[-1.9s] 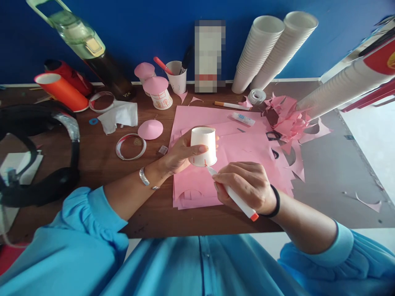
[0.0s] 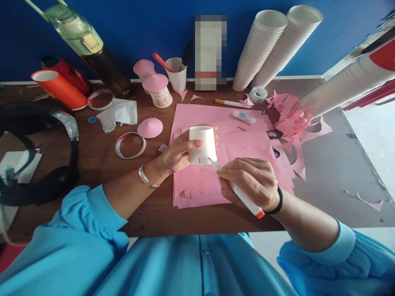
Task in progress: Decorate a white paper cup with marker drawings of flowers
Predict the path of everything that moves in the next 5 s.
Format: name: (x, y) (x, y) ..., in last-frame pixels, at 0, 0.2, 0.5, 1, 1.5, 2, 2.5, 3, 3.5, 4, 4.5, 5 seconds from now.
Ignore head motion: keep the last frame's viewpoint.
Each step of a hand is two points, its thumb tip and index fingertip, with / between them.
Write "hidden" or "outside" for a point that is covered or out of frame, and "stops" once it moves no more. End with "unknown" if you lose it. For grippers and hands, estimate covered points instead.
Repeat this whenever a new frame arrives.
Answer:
white paper cup with orange drawings: (202, 146) (202, 146) (202, 145) (202, 145) (202, 144) (206, 145) (211, 142) (209, 138) (209, 139) (210, 139) stops
white marker with orange end: (237, 188) (237, 188) (236, 188) (237, 192) (246, 187) (236, 144) (237, 142) (286, 162) (258, 188) (251, 183) stops
left hand: (205, 142)/(219, 127) (205, 142)/(220, 129) (205, 143)/(220, 128) (204, 142)/(219, 127) (201, 137)/(214, 124) (204, 137)/(218, 131) (214, 167)/(220, 133) (212, 162)/(217, 134) (216, 165)/(214, 135) (219, 165)/(216, 136) (219, 166)/(218, 132) (219, 167)/(220, 128)
right hand: (221, 173)/(219, 179) (221, 174)/(218, 179) (221, 173)/(218, 179) (222, 177)/(219, 183) (229, 178)/(223, 174) (209, 169)/(220, 133) (213, 161)/(222, 131) (267, 164)/(253, 141) (240, 172)/(230, 168) (233, 169)/(228, 171) (236, 170)/(231, 170) (232, 168)/(232, 173)

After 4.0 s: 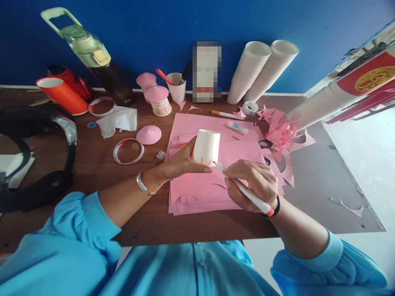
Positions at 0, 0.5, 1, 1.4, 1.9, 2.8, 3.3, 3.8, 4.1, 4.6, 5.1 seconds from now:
left hand: (215, 171)/(212, 144) (215, 172)/(214, 141) (214, 174)/(216, 137) stops

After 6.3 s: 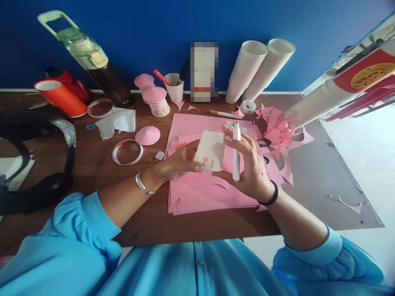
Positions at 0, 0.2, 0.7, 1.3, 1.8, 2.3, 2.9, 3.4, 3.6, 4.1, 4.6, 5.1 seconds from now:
white marker with orange end: (236, 150) (236, 151) (263, 181) (244, 187) (243, 186) (243, 186) (243, 185) (243, 186) stops
left hand: (204, 171)/(218, 147) (210, 178)/(222, 146) (211, 169)/(213, 144) (212, 170)/(214, 149) stops
right hand: (212, 170)/(223, 141) (216, 164)/(220, 145) (245, 173)/(232, 158) (227, 173)/(224, 176) (226, 172)/(224, 176) (227, 171)/(225, 175) (226, 170)/(224, 176) (227, 170)/(225, 176) (226, 171)/(224, 177) (228, 169)/(227, 175) (227, 171)/(225, 178) (228, 171)/(223, 178)

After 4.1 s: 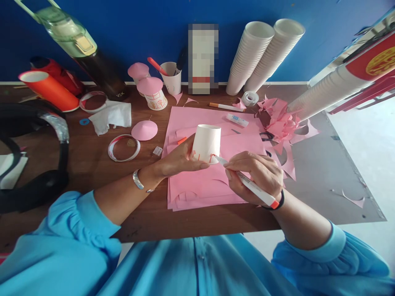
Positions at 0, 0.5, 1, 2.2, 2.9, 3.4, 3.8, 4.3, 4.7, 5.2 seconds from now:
white marker with orange end: (246, 182) (245, 184) (245, 185) (245, 185) (239, 142) (233, 148) (266, 162) (256, 183) (253, 185) (247, 186)
left hand: (211, 167)/(214, 140) (211, 168)/(214, 143) (212, 167)/(213, 143) (212, 168)/(214, 143) (203, 164)/(217, 138) (218, 174)/(220, 140) (209, 169)/(213, 138) (210, 164)/(214, 136) (206, 161)/(217, 138) (206, 167)/(216, 152)
right hand: (229, 164)/(228, 171) (228, 167)/(225, 174) (228, 167)/(223, 174) (226, 167)/(223, 174) (211, 167)/(224, 130) (216, 160)/(217, 140) (244, 169)/(247, 142) (237, 170)/(232, 170) (236, 170)/(231, 172) (231, 174)/(226, 173)

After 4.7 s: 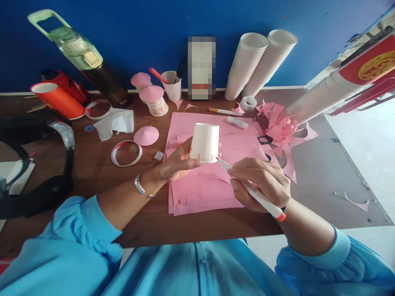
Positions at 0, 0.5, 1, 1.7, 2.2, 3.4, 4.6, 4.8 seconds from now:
white marker with orange end: (251, 189) (245, 190) stops
left hand: (206, 166)/(216, 143) (206, 172)/(216, 156) (209, 172)/(216, 162) stops
right hand: (235, 174)/(229, 177) (230, 178)/(225, 178) (230, 177)/(224, 178) (227, 178)/(222, 181) stops

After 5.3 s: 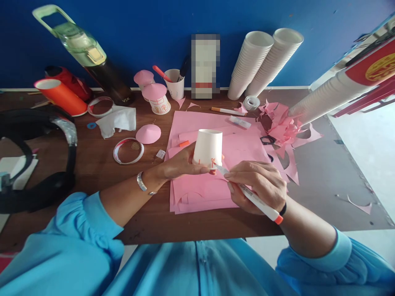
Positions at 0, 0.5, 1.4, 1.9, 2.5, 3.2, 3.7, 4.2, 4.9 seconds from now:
white marker with orange end: (248, 193) (246, 192) (245, 193) (254, 183) (242, 150) (243, 150) (240, 153) (256, 188) (246, 186)
left hand: (213, 173)/(220, 160) (216, 175)/(222, 160) (214, 173)/(222, 160) (212, 172)/(218, 156) (207, 176)/(224, 152) (203, 173)/(219, 154) (211, 176)/(219, 148) (210, 169)/(220, 151) (212, 171)/(218, 149)
right hand: (231, 177)/(225, 181) (228, 176)/(223, 180) (228, 176)/(223, 181) (238, 172)/(231, 170) (211, 175)/(225, 139) (214, 174)/(228, 137) (216, 171)/(225, 141) (235, 175)/(234, 176) (229, 173)/(227, 177)

